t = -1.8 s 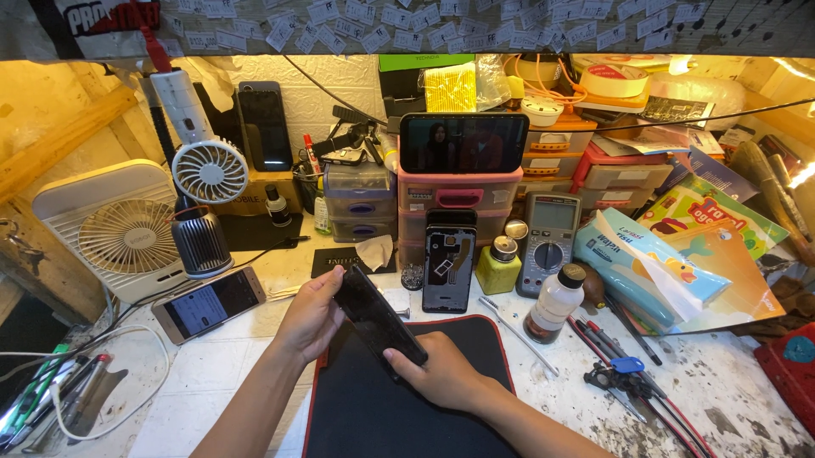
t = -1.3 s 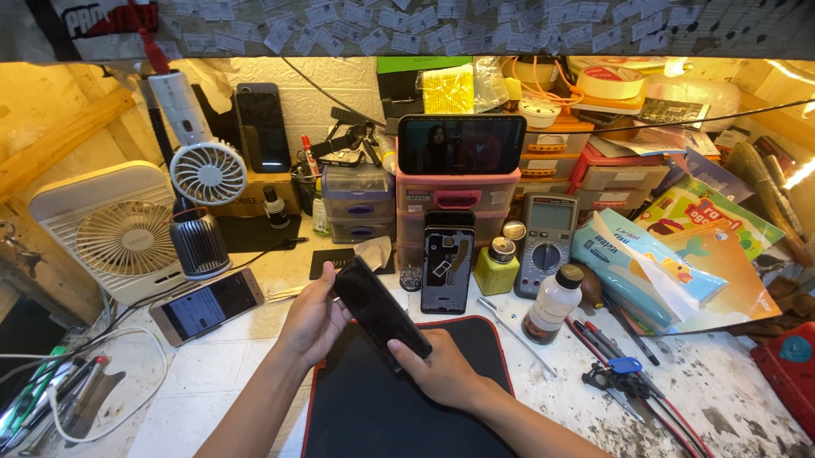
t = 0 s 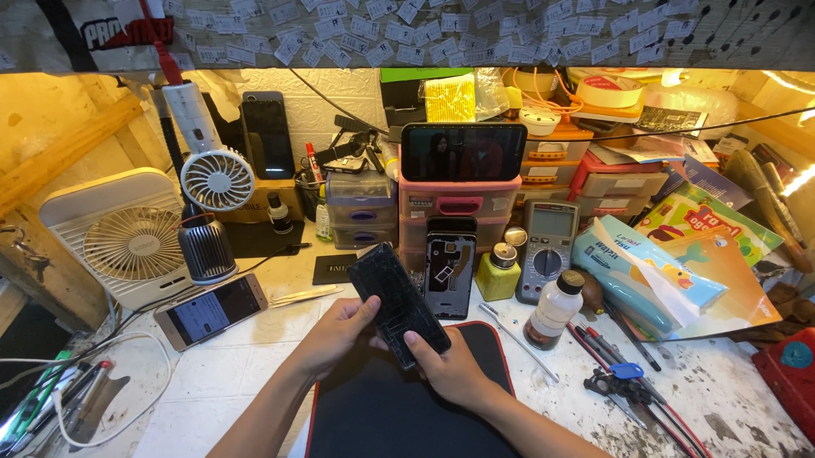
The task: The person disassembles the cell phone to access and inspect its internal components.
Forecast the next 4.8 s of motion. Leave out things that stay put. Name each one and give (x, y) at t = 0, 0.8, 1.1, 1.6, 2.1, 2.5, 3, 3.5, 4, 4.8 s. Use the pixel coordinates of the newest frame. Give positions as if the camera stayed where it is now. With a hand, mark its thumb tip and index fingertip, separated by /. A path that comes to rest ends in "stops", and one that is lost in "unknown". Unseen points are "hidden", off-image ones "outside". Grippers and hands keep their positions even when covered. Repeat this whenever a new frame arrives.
black smartphone with dark blue back: (399, 305) (398, 312) (393, 316) (388, 320) (384, 311) (383, 310) (393, 313) (389, 312) (396, 311) (404, 322)
left hand: (379, 301)/(394, 327) (416, 384)/(422, 390) (389, 325)/(404, 284) (389, 326)/(390, 278) (389, 308)/(378, 273) (387, 301)/(368, 276) (411, 334)/(379, 267) (411, 329)/(376, 267) (408, 323)/(385, 275) (407, 341)/(401, 284)
right hand: (407, 335)/(416, 364) (409, 346)/(422, 365) (400, 345)/(413, 338) (388, 355)/(396, 316) (398, 349)/(429, 359) (393, 355)/(418, 365) (397, 356)/(427, 374) (407, 356)/(425, 366) (405, 345)/(429, 364) (406, 347)/(428, 362)

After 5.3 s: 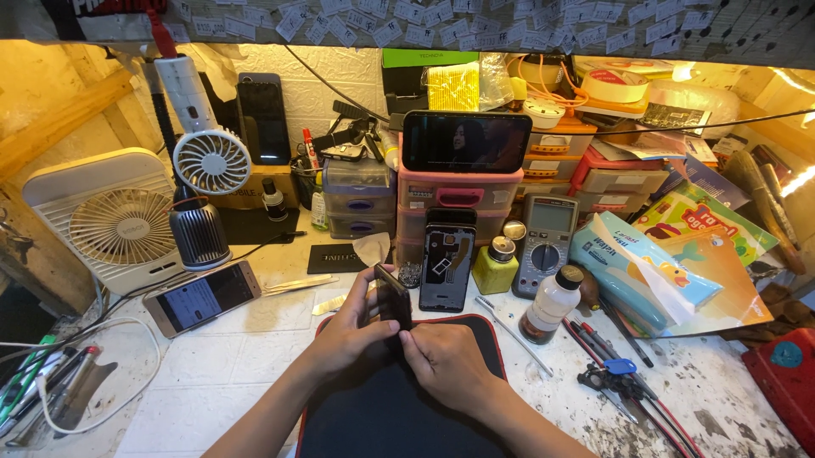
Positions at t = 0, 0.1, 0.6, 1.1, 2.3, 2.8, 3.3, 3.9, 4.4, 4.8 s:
black smartphone with dark blue back: (395, 308) (394, 308) (407, 326) (397, 333) (416, 340) stops
left hand: (398, 325)/(393, 269) (392, 325)/(395, 272) (406, 328)/(416, 292) (374, 292)/(397, 307) (417, 349)/(427, 337) (419, 342)/(428, 333) stops
right hand: (405, 336)/(424, 360) (402, 337)/(427, 359) (410, 333)/(438, 353) (406, 339)/(437, 361) (428, 328)/(438, 338) (432, 321)/(440, 330) stops

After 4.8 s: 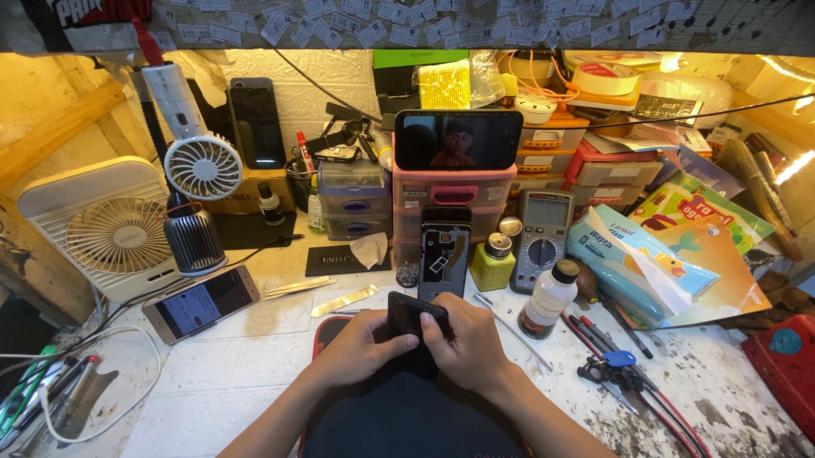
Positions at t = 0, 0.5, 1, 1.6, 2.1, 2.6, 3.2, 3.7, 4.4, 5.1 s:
right hand: (423, 317)/(430, 325) (422, 318)/(429, 326) (421, 318)/(430, 327) (422, 318)/(431, 327) (420, 319)/(430, 327) (420, 319)/(430, 330) (422, 319)/(431, 328) (421, 318)/(430, 327) (420, 318)/(429, 326) (433, 300)/(427, 300)

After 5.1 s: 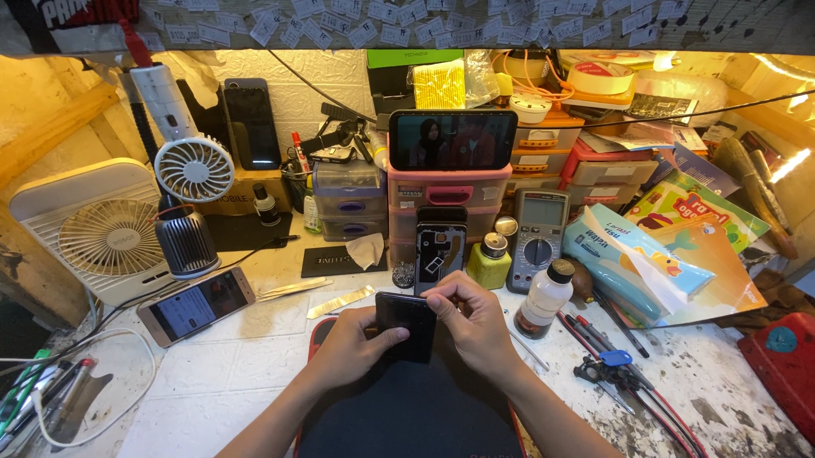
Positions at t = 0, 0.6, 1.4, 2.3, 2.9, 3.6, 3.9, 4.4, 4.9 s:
black smartphone with dark blue back: (405, 327) (407, 326) (365, 296) (380, 303) (378, 299) (417, 317) (471, 269) (492, 264) (498, 260)
left hand: (408, 332)/(409, 329) (408, 331)/(406, 330) (383, 302)/(399, 294) (391, 310)/(407, 300) (383, 298)/(396, 286) (396, 326)/(412, 295) (423, 340)/(411, 296) (401, 320)/(407, 305) (400, 322)/(406, 311)
right hand: (429, 299)/(423, 299) (432, 292)/(425, 301) (437, 292)/(425, 278) (433, 317)/(436, 334) (437, 303)/(425, 321) (387, 342)/(412, 297) (435, 287)/(469, 253) (463, 265)/(491, 233) (471, 256)/(502, 227)

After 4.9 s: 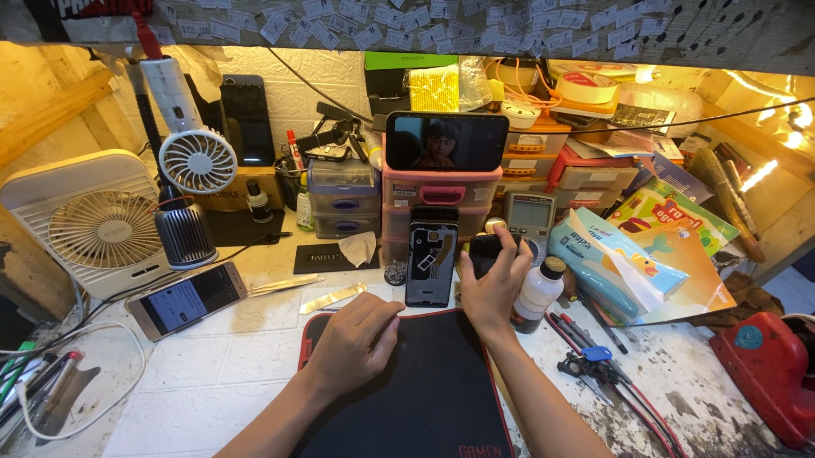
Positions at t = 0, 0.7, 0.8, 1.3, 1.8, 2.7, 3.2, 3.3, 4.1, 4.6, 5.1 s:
smartphone with exposed internals: (432, 266) (432, 266) (432, 266) (432, 266) (432, 266) (430, 277) (431, 297) (405, 328) (233, 339) (225, 351) (249, 339)
left hand: (396, 321)/(402, 310) (396, 325)/(403, 314) (396, 324)/(401, 314) (397, 326)/(403, 316) (398, 325)/(403, 319) (397, 325)/(401, 322) (403, 325)/(391, 281) (401, 342)/(404, 281) (266, 352)/(229, 320) (256, 363)/(224, 329) (283, 351)/(255, 309)
right hand: (465, 257)/(496, 230) (462, 251)/(502, 221) (460, 252)/(504, 219) (451, 257)/(464, 220) (428, 271)/(430, 235) (404, 277)/(430, 248) (406, 300)/(457, 260) (402, 317)/(439, 278) (368, 356)/(366, 343) stops

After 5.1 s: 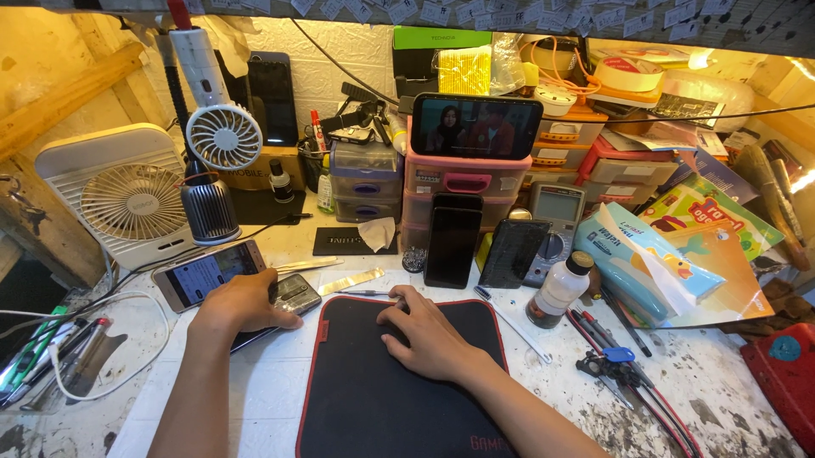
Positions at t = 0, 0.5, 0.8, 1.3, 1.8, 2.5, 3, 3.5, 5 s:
black smartphone with dark blue back: (512, 253) (512, 253) (512, 253) (512, 253) (512, 253) (506, 254) (435, 289) (405, 314) (371, 293)
left hand: (300, 325)/(275, 283) (307, 317)/(279, 286) (309, 317)/(278, 289) (304, 320)/(275, 294) (303, 316)/(271, 297) (303, 315)/(271, 299) (353, 301)/(343, 236) (405, 347)/(422, 282) (351, 260)/(361, 272)
right hand: (384, 340)/(381, 325) (384, 340)/(381, 325) (384, 340)/(380, 325) (395, 326)/(387, 314) (484, 248)/(510, 210) (477, 246)/(479, 227) (408, 298)/(423, 282) (414, 295)/(424, 271) (403, 309)/(388, 331)

